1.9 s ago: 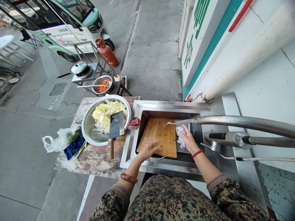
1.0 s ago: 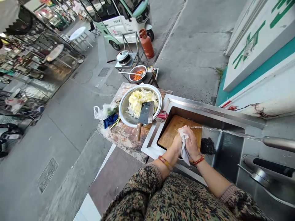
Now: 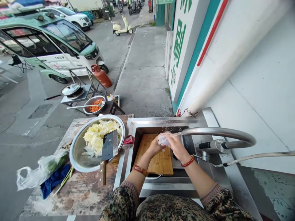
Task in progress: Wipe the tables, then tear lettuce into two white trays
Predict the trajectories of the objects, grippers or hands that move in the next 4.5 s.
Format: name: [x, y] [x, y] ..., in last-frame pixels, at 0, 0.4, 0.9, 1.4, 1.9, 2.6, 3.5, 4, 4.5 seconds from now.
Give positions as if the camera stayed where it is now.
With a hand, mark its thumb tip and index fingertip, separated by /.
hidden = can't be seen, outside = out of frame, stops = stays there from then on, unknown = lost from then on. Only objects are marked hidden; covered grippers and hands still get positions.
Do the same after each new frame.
white cleaning cloth: [163, 140] [159, 144] [167, 142] [171, 157] [165, 143] [168, 151] [167, 153] stops
left hand: [168, 145]/[166, 136] [157, 139]/[160, 140] [170, 146]/[166, 133] [169, 150]/[172, 145] [163, 150]/[166, 140] [167, 157]/[168, 149] [167, 160]/[166, 152] stops
right hand: [167, 135]/[162, 135] [160, 149]/[157, 148] [164, 144]/[161, 143] [164, 158]/[165, 153] [167, 150]/[166, 146] [179, 148]/[178, 146] [194, 148]/[192, 150] [190, 149]/[190, 150] [190, 150]/[190, 152]

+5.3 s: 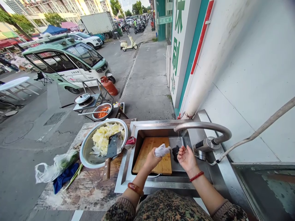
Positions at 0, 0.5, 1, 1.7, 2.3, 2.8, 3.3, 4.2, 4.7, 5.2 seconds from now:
white cleaning cloth: [161, 151] [160, 152] [161, 152] [163, 151] [156, 158] [158, 135] [153, 140] outside [80, 201] outside
right hand: [185, 146]/[183, 148] [178, 148]/[177, 149] [182, 142]/[180, 143] [187, 142]/[183, 143] [157, 163]/[154, 155] [163, 134]/[163, 134] [154, 137]/[155, 136] [71, 220]/[76, 213] [78, 214]/[75, 205] outside

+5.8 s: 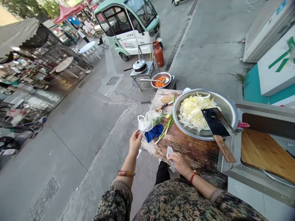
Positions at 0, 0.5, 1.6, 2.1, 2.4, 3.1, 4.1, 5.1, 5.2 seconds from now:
white cleaning cloth: [171, 157] [178, 145] [179, 142] [179, 141] [179, 141] [180, 140] [180, 141] [162, 131] [163, 125]
plastic bag of green vegetables: [150, 120] [152, 119] [161, 95] [158, 97] stops
blue cloth: [154, 133] [154, 133] [154, 133] [154, 133] [155, 124] [168, 103] stops
bunch of green onions: [168, 126] [168, 126] [168, 126] [168, 126] [168, 126] [171, 115] [173, 101] [173, 105] [173, 105]
left hand: [142, 132]/[140, 130] [148, 125]/[150, 118] [162, 99]/[159, 95] [155, 127]/[152, 116] [154, 120]/[156, 118] [167, 126]/[165, 124] [175, 111]/[177, 109] [159, 116]/[159, 112] [152, 125]/[152, 123]
right hand: [173, 159]/[168, 161] [181, 143]/[181, 140] [182, 142]/[182, 139] [182, 142]/[182, 139] [182, 142]/[182, 138] [182, 142]/[182, 138] [183, 142]/[182, 138] [166, 125]/[167, 123] [165, 118]/[166, 115]

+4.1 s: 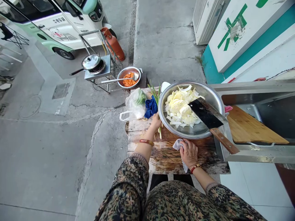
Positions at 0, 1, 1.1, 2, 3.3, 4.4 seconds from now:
white cleaning cloth: [179, 147] [159, 150] [156, 140] [118, 175] [154, 158] [184, 180]
left hand: [163, 116]/[164, 113] [147, 129]/[144, 123] [142, 143]/[141, 139] [109, 184]/[112, 179] [157, 169]/[160, 159] [184, 187]/[185, 171]
right hand: [183, 147]/[181, 143] [162, 141]/[161, 137] [155, 130]/[155, 125] [124, 177]/[121, 183] [166, 173]/[166, 161] [183, 177]/[181, 165]

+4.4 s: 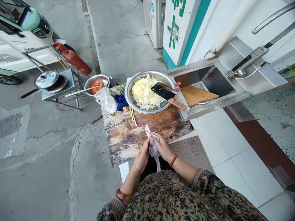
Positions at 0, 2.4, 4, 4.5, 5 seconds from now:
white cleaning cloth: [153, 142] [78, 88] hidden [137, 135] [167, 140]
plastic bag of green vegetables: [106, 100] [114, 113] [110, 109] stops
left hand: [150, 144]/[154, 137] [116, 116]/[114, 106] [99, 148]/[101, 144] [108, 144]/[113, 140] [149, 108]/[146, 107]
right hand: [152, 140]/[150, 134] [77, 84]/[80, 80] unknown

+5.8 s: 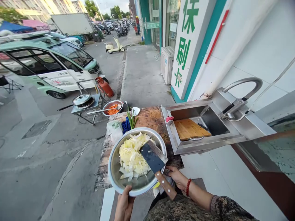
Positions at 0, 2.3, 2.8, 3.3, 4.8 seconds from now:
white cleaning cloth: [169, 178] hidden [156, 106] hidden [189, 107]
large steel bowl of chopped cabbage with cleaver: [137, 161] [145, 156] stops

